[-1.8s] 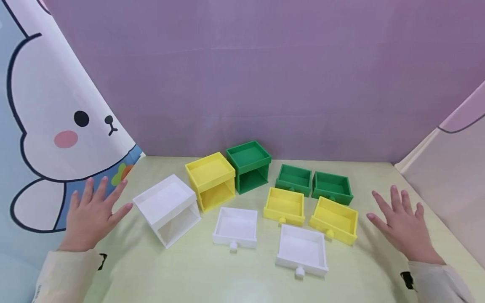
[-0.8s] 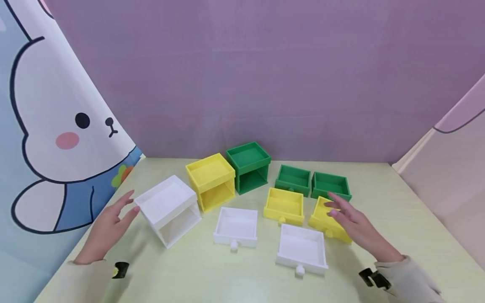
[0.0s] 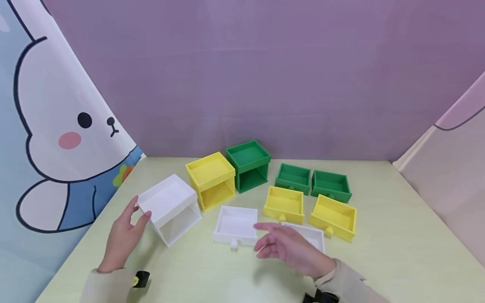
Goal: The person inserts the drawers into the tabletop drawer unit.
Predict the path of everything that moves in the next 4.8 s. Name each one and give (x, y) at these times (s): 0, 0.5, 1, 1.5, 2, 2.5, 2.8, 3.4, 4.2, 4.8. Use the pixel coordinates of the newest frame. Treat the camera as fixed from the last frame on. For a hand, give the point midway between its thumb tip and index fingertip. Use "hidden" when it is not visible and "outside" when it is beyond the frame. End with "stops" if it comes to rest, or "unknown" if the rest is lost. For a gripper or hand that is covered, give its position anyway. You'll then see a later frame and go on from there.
white plastic drawer: (236, 226) (236, 226) (236, 226) (236, 226) (237, 224) (239, 223) (234, 224) (217, 227) (202, 232) (194, 234)
right hand: (257, 231) (226, 257) (222, 249) (223, 243) (233, 238) (233, 236) (231, 238) (219, 239) (207, 243) (199, 243)

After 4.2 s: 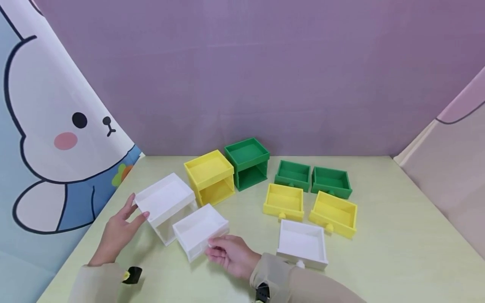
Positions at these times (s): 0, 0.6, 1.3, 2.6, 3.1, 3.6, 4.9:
white plastic drawer: (201, 231) (192, 233) (188, 235) (188, 236) (188, 237) (189, 240) (188, 233)
right hand: (206, 242) (198, 242) (193, 245) (191, 247) (191, 246) (192, 253) (197, 244)

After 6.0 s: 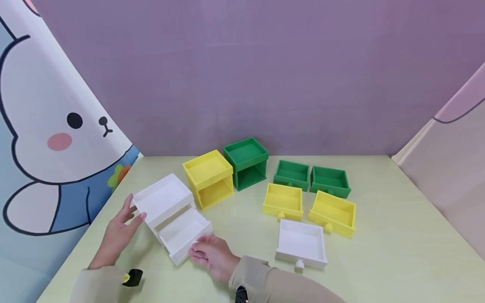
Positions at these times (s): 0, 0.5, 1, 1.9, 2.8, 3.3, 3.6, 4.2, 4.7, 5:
white plastic drawer: (185, 235) (185, 234) (184, 232) (182, 231) (179, 229) (177, 227) stops
right hand: (191, 245) (193, 246) (191, 242) (191, 241) (186, 237) (183, 234) (182, 233) (180, 230) (187, 231) (201, 243)

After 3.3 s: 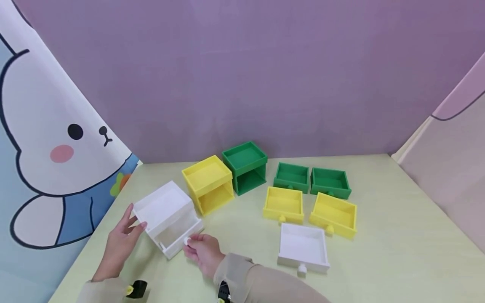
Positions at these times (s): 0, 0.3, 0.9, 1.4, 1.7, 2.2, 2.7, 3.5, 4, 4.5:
white plastic drawer: (304, 247) (304, 247) (304, 247) (304, 247) (304, 247) (304, 247) (304, 247) (305, 242) (308, 240) (307, 238)
right hand: (184, 241) (183, 239) (181, 236) (188, 238) (203, 249) (248, 260) (284, 265) (304, 270) (312, 263) (312, 258)

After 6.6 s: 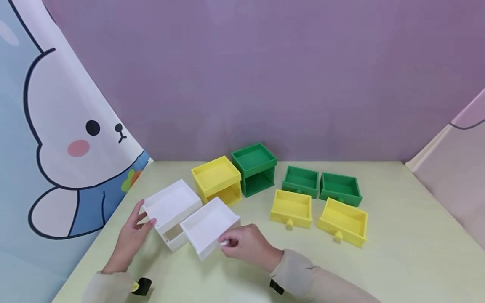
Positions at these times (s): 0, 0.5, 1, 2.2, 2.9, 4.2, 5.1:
white plastic drawer: (210, 226) (199, 235) (195, 235) (188, 231) (188, 231) (188, 225) (187, 223)
right hand: (218, 248) (207, 255) (203, 255) (193, 249) (194, 245) (187, 232) (185, 228)

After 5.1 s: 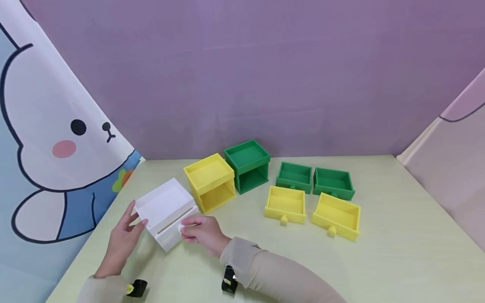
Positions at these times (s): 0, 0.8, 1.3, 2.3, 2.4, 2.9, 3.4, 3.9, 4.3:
white plastic drawer: (176, 226) (177, 228) (196, 219) stops
left hand: (136, 209) (137, 208) (135, 204) (190, 174) (190, 175) (191, 177) (190, 178) (192, 179) (193, 181)
right hand: (178, 228) (177, 226) (200, 223) (274, 218) (276, 219) (281, 220) (280, 222) (281, 216) (278, 213)

